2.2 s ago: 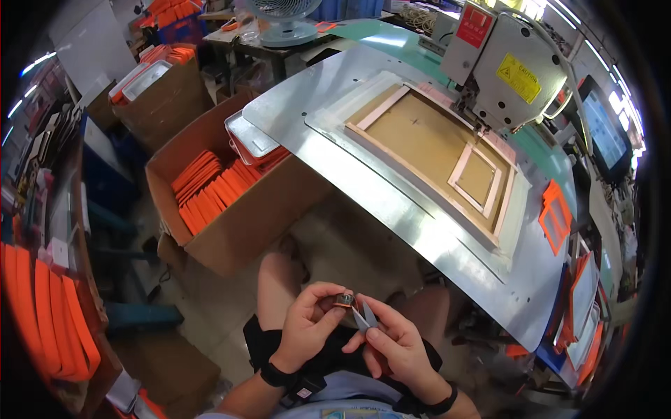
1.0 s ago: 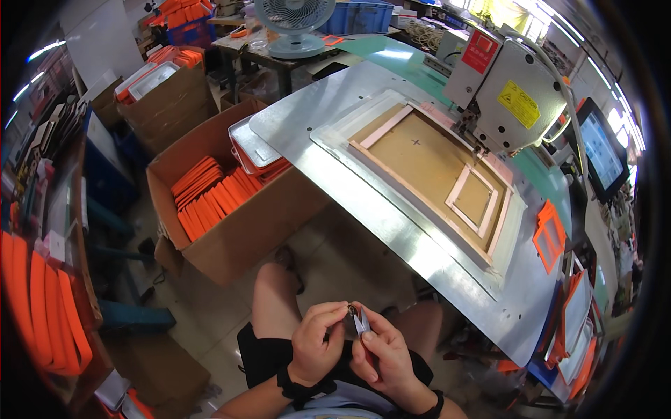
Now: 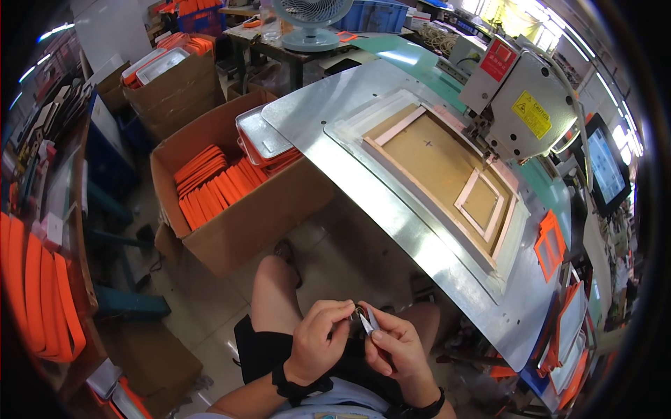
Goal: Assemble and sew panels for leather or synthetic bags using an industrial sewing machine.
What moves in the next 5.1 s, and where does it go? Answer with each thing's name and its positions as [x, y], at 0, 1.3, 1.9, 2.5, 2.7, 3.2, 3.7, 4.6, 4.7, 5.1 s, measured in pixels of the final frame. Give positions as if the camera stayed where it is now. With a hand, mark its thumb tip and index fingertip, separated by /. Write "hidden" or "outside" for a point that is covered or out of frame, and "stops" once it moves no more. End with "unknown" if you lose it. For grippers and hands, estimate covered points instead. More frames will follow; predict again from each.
red-handled thread snips: [373, 331] [386, 333] [397, 332] [389, 340] [401, 333] [386, 311] [391, 315] [366, 367] stops
metal bobbin case with bobbin: [355, 312] [348, 308] [372, 333] [359, 317] [356, 318] [359, 331] [343, 319] [357, 326] stops
left hand: [346, 318]/[351, 306] [346, 316]/[347, 302] [364, 336]/[375, 323] [356, 324]/[364, 305] [353, 324]/[361, 307] [357, 331]/[365, 316] [333, 321]/[348, 306] [343, 327]/[355, 317] [344, 329]/[356, 319] [353, 326]/[364, 317]
right hand: [375, 334]/[361, 305] [388, 323]/[371, 313] [395, 323]/[399, 337] [393, 326]/[387, 338] [398, 332]/[387, 333] [370, 314]/[373, 315] [389, 328]/[385, 303] [363, 343]/[363, 330] [364, 344]/[363, 331] [369, 341]/[369, 327]

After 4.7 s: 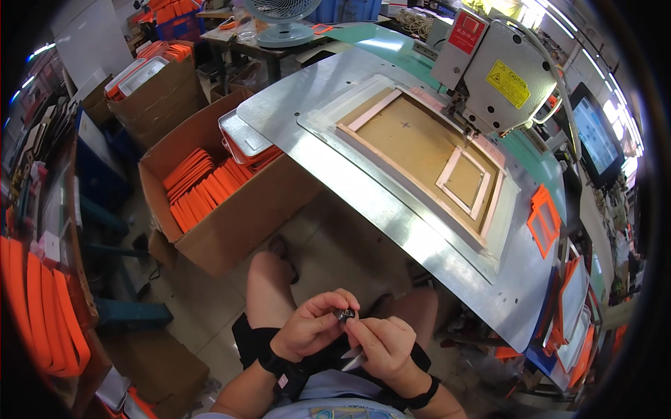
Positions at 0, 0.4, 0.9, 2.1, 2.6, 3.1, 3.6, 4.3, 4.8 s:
red-handled thread snips: [359, 356] [359, 356] [387, 329] [395, 301] [410, 298] [371, 329] [364, 344] [380, 305] [375, 298]
left hand: [332, 318]/[343, 307] [341, 315]/[351, 305] [346, 311]/[356, 291] [340, 310]/[353, 295] [328, 305]/[346, 291] [325, 306]/[346, 297] [330, 309]/[358, 302] [338, 307]/[354, 299] [343, 300]/[360, 294]
right hand: [354, 333]/[351, 319] [360, 329]/[357, 315] [364, 312]/[363, 306] [372, 303]/[372, 305] [390, 295]/[391, 287] [350, 318]/[351, 306] [354, 325]/[350, 313] [356, 311]/[355, 299] [365, 300]/[363, 294]

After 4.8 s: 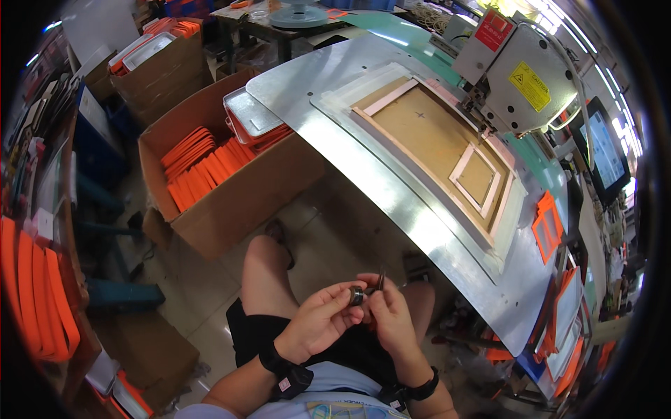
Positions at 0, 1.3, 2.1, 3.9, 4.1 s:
red-handled thread snips: [377, 290] [369, 306] [370, 307] hidden hidden
metal bobbin case with bobbin: [355, 296] [350, 290] [351, 289] [313, 260] [324, 247]
left hand: [345, 291]/[362, 285] [341, 291]/[347, 279] [344, 290]/[349, 277] [300, 256]/[324, 247] [311, 246]/[333, 237]
right hand: [367, 293]/[364, 285] [370, 312]/[363, 290] [369, 314]/[362, 288] [374, 283]/[373, 280] [378, 280]/[381, 275]

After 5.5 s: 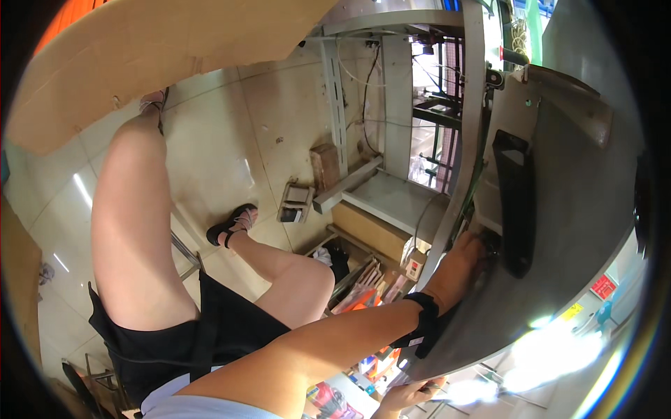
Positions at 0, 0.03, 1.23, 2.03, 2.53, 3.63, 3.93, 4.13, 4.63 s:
red-handled thread snips: hidden hidden hidden hidden hidden hidden [437, 372] [438, 345] [443, 334]
left hand: [478, 260]/[483, 247] [478, 260]/[483, 249] [477, 257]/[482, 248] [475, 260]/[478, 254] [480, 254]/[485, 238] [422, 289]/[425, 264] [330, 394]/[319, 362] outside/[445, 404] [492, 263]/[490, 238]
right hand: [430, 375]/[435, 367] [430, 375]/[434, 367] [429, 375]/[432, 370] [425, 371]/[431, 365] [428, 365]/[431, 359] [409, 372]/[424, 363] [437, 361]/[448, 350] [434, 340]/[444, 333] [437, 330]/[442, 324]

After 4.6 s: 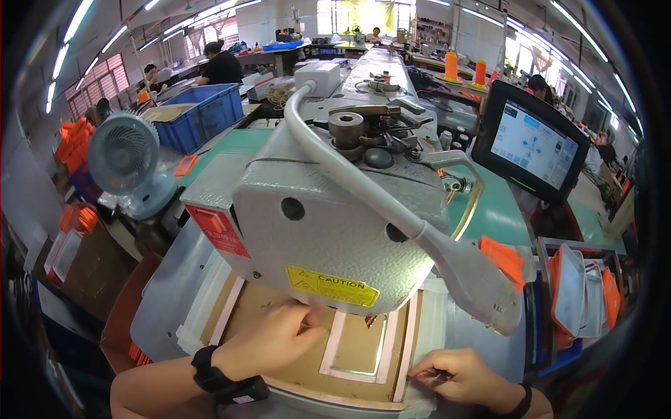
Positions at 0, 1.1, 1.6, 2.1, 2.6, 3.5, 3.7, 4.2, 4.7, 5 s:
red-handled thread snips: [436, 375] [468, 339] stops
left hand: [318, 333]/[316, 315] [302, 320]/[299, 323] [308, 336]/[312, 331] [304, 348]/[308, 347] [302, 351]/[313, 337] [315, 343]/[327, 343] stops
right hand: [421, 380]/[413, 374] [511, 371]/[519, 358] outside outside [506, 412]/[508, 412] [496, 170]/[500, 134] [502, 169]/[503, 136] [502, 167]/[501, 136] [539, 204]/[548, 173] [532, 205]/[538, 176]

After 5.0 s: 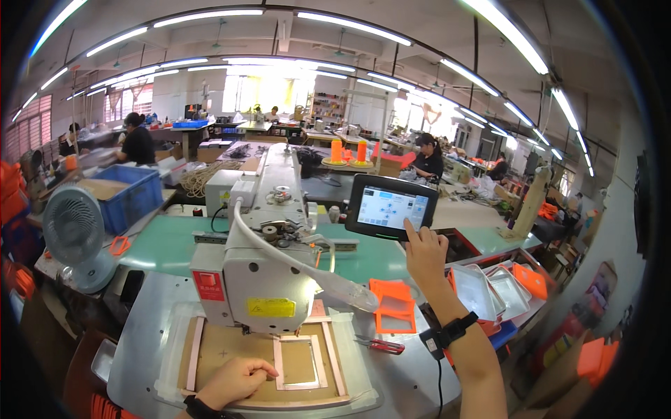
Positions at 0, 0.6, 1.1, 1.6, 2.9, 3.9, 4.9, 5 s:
red-handled thread snips: [381, 346] [381, 346] [381, 346] [371, 343] [286, 219] [305, 228] stops
orange rectangular frame panel: [395, 314] [395, 314] [395, 314] [395, 314] [395, 314] [397, 318] [305, 358] [305, 358]
left hand: [266, 374]/[277, 375] [256, 363]/[269, 366] [268, 375]/[281, 374] [236, 356]/[239, 364] [192, 305]/[190, 290] [232, 336]/[238, 333] [280, 386]/[294, 364] [284, 387]/[294, 365]
right hand: [405, 247]/[405, 228] [287, 339]/[290, 336] [304, 375]/[302, 373] [375, 353]/[377, 346] [314, 217]/[291, 210] [405, 326]/[412, 310] [322, 354]/[316, 333] [322, 364]/[315, 337]

